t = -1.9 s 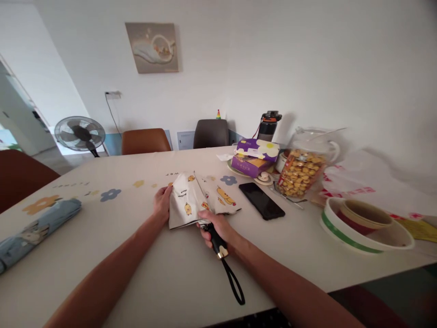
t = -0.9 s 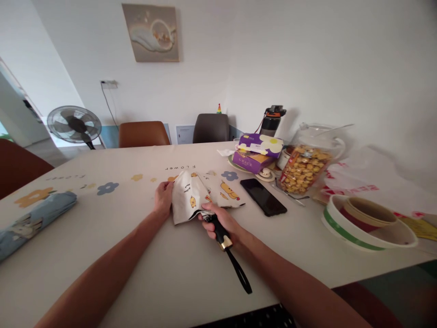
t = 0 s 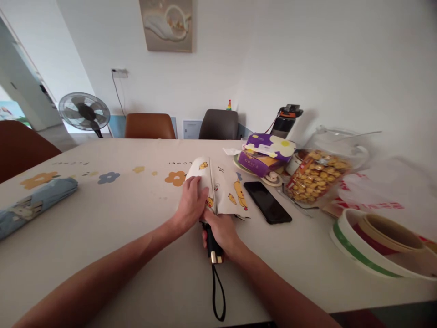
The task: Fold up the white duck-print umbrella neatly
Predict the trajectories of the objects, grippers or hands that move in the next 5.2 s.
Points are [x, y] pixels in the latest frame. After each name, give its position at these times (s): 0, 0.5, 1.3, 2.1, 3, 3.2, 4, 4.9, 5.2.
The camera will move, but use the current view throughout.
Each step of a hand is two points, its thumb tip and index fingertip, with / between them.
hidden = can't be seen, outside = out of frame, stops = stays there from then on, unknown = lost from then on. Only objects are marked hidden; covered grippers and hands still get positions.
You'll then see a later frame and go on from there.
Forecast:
white duck-print umbrella: [212, 196] [208, 200] [203, 200] [211, 202] [210, 204] [208, 202] [204, 199] [196, 202] [201, 201]
left hand: [203, 186]/[201, 178] [207, 171]/[205, 173] [181, 162]/[183, 168] [211, 186]/[213, 189] [203, 176]/[200, 169] [220, 179]/[215, 179] [175, 171]/[183, 160] [162, 171]/[159, 167] [173, 175]/[172, 182]
right hand: [200, 210]/[203, 223] [197, 216]/[201, 227] [195, 214]/[199, 222] [200, 212]/[203, 219] [197, 216]/[200, 222] [196, 217]/[200, 218] [193, 220]/[197, 221] [191, 225]/[195, 229] [194, 222]/[199, 225]

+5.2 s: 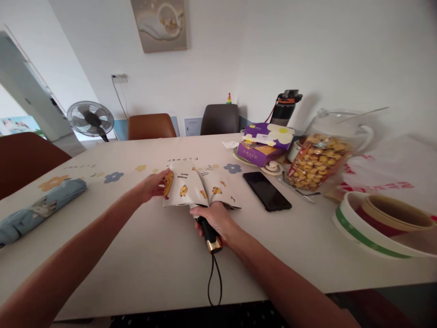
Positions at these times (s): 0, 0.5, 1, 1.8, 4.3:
white duck-print umbrella: [198, 192] [200, 191] [199, 190] [199, 190] [182, 206]
left hand: [171, 170]/[170, 176] [173, 173]/[175, 175] [174, 179]/[171, 180] [174, 180]/[171, 182] unknown
right hand: [191, 211]/[196, 215] [192, 210]/[197, 214] [193, 203]/[199, 210] [196, 198]/[203, 207] [186, 213]/[186, 228]

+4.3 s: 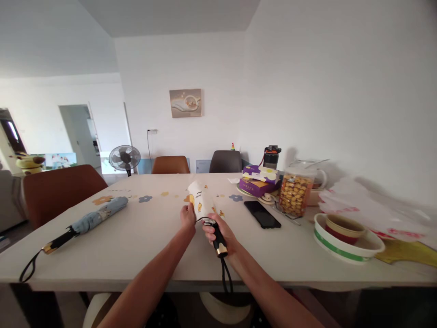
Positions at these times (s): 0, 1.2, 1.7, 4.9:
right hand: [206, 214]/[206, 222] [197, 223]/[197, 227] [197, 217]/[199, 221] [199, 218]/[201, 222]

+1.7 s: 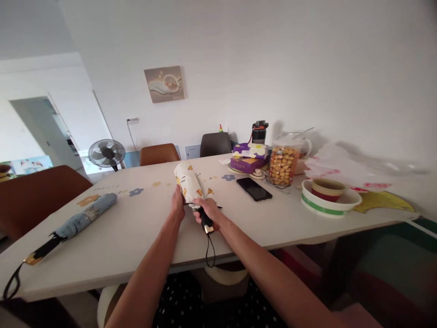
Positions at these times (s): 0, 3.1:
white duck-print umbrella: [193, 190] [202, 190]
left hand: [179, 185]/[187, 189] [194, 181]/[195, 187]

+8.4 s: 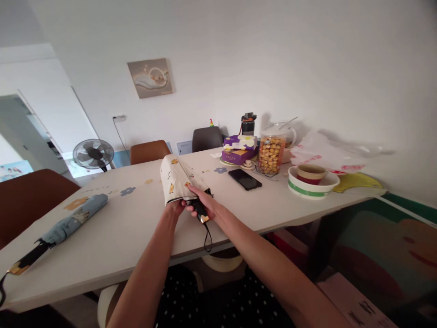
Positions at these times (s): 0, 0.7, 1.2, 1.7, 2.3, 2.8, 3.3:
white duck-print umbrella: [181, 183] [191, 179] [189, 182] [195, 182] [192, 173] [193, 177] [193, 180]
left hand: [179, 182]/[184, 185] [159, 182]/[173, 179] [182, 190]/[180, 188] [193, 171]/[187, 167] [186, 158]/[190, 158] [181, 157]/[188, 162] [196, 181]/[195, 181]
right hand: [188, 184]/[185, 198] [192, 193]/[196, 196] [190, 194]/[194, 197] [188, 197]/[191, 198] [190, 193]/[191, 196] [191, 189]/[191, 194] [184, 197]/[188, 199]

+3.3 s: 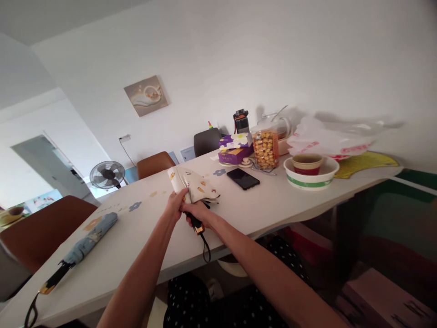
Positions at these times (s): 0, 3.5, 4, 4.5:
white duck-print umbrella: [187, 189] [164, 202] [166, 199] [169, 198]
left hand: [189, 188]/[190, 189] [159, 198]/[164, 193] [166, 200]/[171, 203] [163, 199]/[168, 196]
right hand: [179, 207]/[183, 207] [171, 207]/[180, 220] [168, 201]/[169, 216] [166, 210]/[172, 214]

